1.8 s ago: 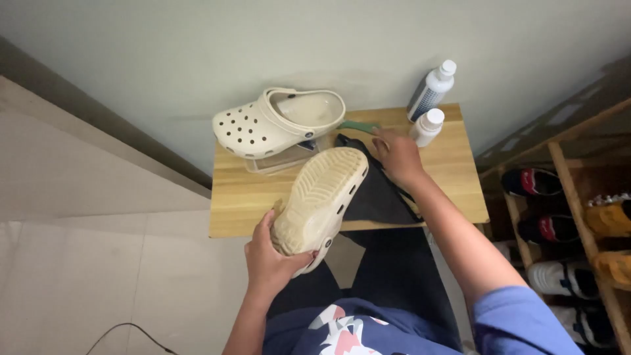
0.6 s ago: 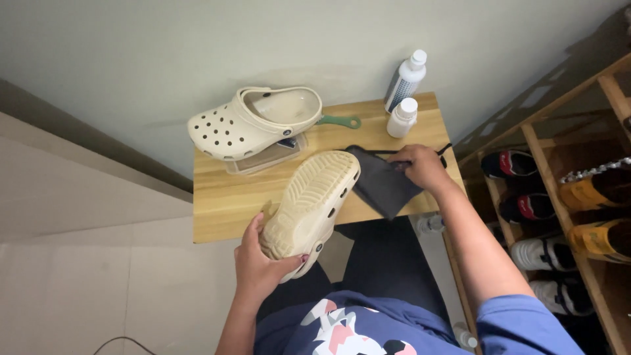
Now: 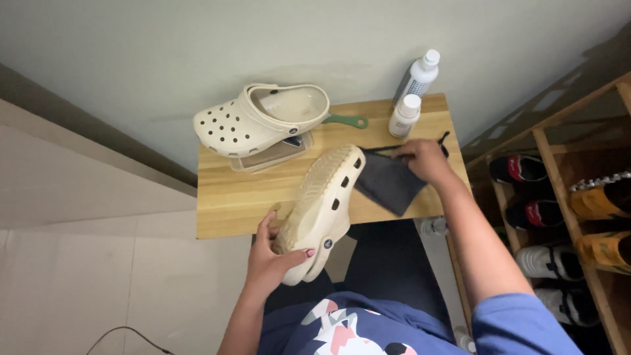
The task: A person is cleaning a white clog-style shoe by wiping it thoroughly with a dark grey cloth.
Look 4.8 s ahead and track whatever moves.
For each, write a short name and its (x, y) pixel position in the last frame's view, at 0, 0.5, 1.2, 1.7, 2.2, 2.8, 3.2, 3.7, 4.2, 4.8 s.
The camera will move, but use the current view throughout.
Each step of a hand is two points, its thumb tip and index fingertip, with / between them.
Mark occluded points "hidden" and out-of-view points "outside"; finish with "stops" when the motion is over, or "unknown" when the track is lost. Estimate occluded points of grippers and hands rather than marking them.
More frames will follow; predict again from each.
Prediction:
white clog shoe: (317, 210) (318, 207) (320, 208) (328, 209) (323, 200) (309, 204) (304, 204) (283, 208) (258, 212) (253, 225)
dark grey cloth: (390, 178) (401, 184) (411, 193) (413, 201) (409, 197) (441, 185) (407, 181) (391, 185) (340, 187) (351, 170)
left hand: (309, 252)/(276, 211) (312, 255)/(270, 213) (310, 253)/(274, 211) (318, 257)/(278, 209) (316, 245)/(269, 195) (287, 248)/(265, 207) (284, 247)/(284, 218) (260, 260)/(266, 235) (232, 271)/(239, 232) (228, 282)/(230, 236)
right hand: (410, 161)/(393, 153) (413, 172)/(412, 159) (461, 235)/(451, 229) (434, 214)/(434, 206) (422, 221)/(417, 214) (466, 145)/(471, 165) (367, 199)/(372, 178) (352, 191)/(357, 171) (311, 207)/(305, 189) (311, 166)/(319, 143)

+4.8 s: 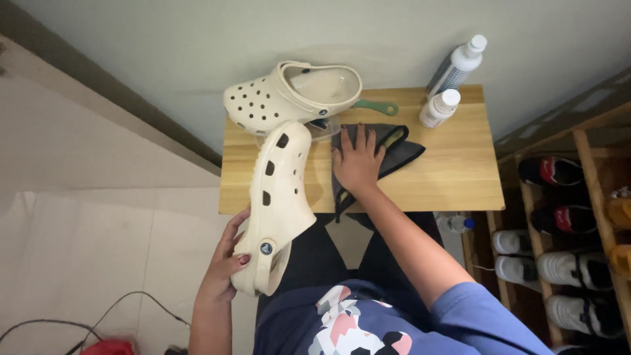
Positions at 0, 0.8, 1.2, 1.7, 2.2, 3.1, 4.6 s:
white clog shoe: (276, 204) (308, 199) (366, 171) (365, 168) (363, 170) (364, 172) (359, 182)
dark grey cloth: (376, 158) (375, 164) (451, 183) (451, 182) (419, 178) (429, 146) (384, 147)
left hand: (249, 257)/(251, 213) (281, 239)/(287, 234) (339, 178)/(369, 183) (328, 183)/(333, 197) (350, 205)/(327, 172) (343, 194)/(338, 167) (370, 166)/(380, 142)
right hand: (335, 151)/(345, 128) (336, 174)/(335, 153) (421, 189)/(417, 172) (430, 181)/(423, 171) (440, 156)/(432, 147) (460, 121)/(445, 127) (368, 171)/(370, 145)

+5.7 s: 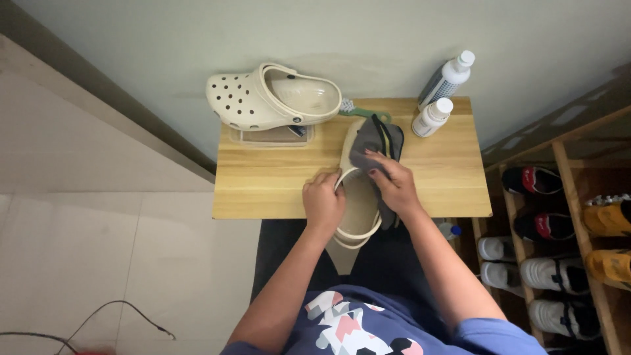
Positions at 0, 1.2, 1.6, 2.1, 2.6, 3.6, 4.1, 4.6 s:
dark grey cloth: (379, 153) (407, 171) (406, 159) (401, 148) (391, 161) (378, 155) (385, 159) (396, 165)
right hand: (369, 169)/(366, 157) (394, 177)/(394, 159) (393, 159)/(385, 146) (387, 149)/(387, 136) (396, 150)/(388, 139) (349, 167)/(339, 164) (430, 120)/(397, 148) (367, 191)/(374, 165)

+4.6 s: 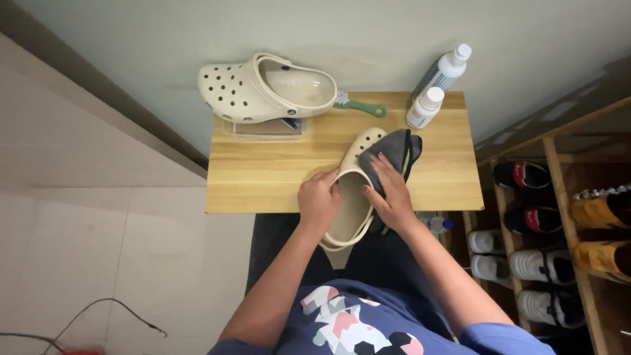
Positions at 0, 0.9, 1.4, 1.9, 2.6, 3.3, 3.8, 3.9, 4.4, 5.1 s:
white clog shoe: (353, 187) (359, 185) (358, 185) (358, 184) (360, 185) (360, 183) (370, 187) (368, 188) (366, 189) (362, 189)
dark grey cloth: (391, 160) (429, 163) (410, 177) (422, 156) (433, 170) (413, 137) (452, 177) (418, 169) (411, 156) (400, 150)
small white bottle: (425, 107) (425, 107) (425, 107) (425, 107) (425, 107) (408, 84) stops
left hand: (332, 183)/(340, 167) (333, 183)/(339, 168) (332, 181)/(339, 167) (333, 181)/(339, 166) (333, 182)/(339, 166) (332, 182)/(339, 166) (343, 186)/(353, 170) (344, 185)/(354, 171) (340, 183)/(351, 168) (341, 186)/(348, 169)
right hand: (362, 186)/(369, 160) (423, 162)/(425, 149) (392, 196)/(389, 178) (424, 155)/(423, 136) (430, 140)/(436, 142) (397, 100)/(411, 105) (454, 139)/(455, 137) (399, 158)/(405, 152) (426, 127)/(418, 129) (404, 115)/(403, 123)

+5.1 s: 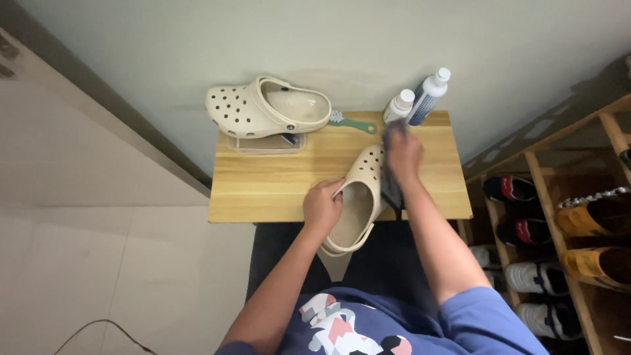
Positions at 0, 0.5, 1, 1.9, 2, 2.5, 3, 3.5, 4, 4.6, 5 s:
white clog shoe: (358, 198) (378, 179) (378, 192) (381, 184) stops
dark grey cloth: (392, 163) (430, 168) (412, 167) (412, 167) (415, 168) (428, 174) (416, 188) (409, 196) (417, 216) (413, 196) (411, 197)
left hand: (338, 196)/(344, 180) (386, 194)/(392, 188) (370, 218)/(366, 185) (367, 205)/(367, 166) (367, 204)/(369, 167) (363, 206)/(367, 168) (364, 205)/(370, 166) (361, 205)/(366, 164) (360, 207)/(364, 165) (362, 207)/(368, 165) (359, 205)/(362, 163)
right hand: (394, 130)/(394, 138) (445, 132)/(442, 135) (386, 186)/(382, 169) (414, 159)/(404, 148) (421, 152)/(414, 138) (439, 163)/(433, 145) (423, 173)/(418, 154) (408, 185)/(402, 172) (413, 192)/(405, 178) (415, 180)/(414, 167) (413, 180)/(413, 167)

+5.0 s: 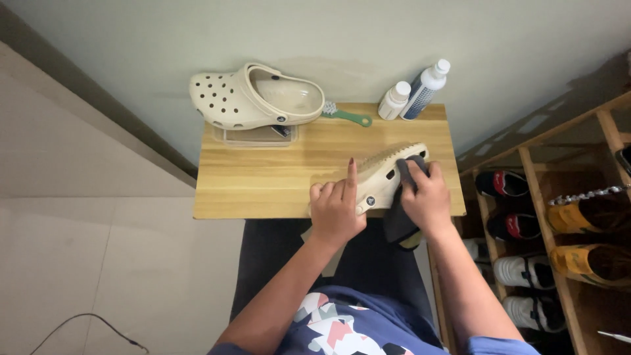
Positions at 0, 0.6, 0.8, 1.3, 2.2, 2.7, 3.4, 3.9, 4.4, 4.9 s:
dark grey cloth: (403, 195) (414, 176) (414, 180) (432, 199) (409, 172) (406, 175) (403, 194) (406, 181) (431, 189) (433, 181)
left hand: (350, 205)/(354, 162) (346, 203)/(347, 157) (348, 203)/(347, 157) (345, 199)/(350, 155) (373, 231)/(369, 178) (370, 228)/(366, 177) (369, 228)/(362, 175) (371, 227)/(362, 172) stops
right hand: (405, 178)/(406, 165) (418, 160)/(420, 148) (421, 164)/(421, 153) (434, 165)/(428, 148) (408, 157)/(401, 146) (409, 152)/(405, 141) (411, 170)/(408, 158) (406, 163)/(421, 143) (439, 169)/(444, 152) (460, 160)/(457, 160)

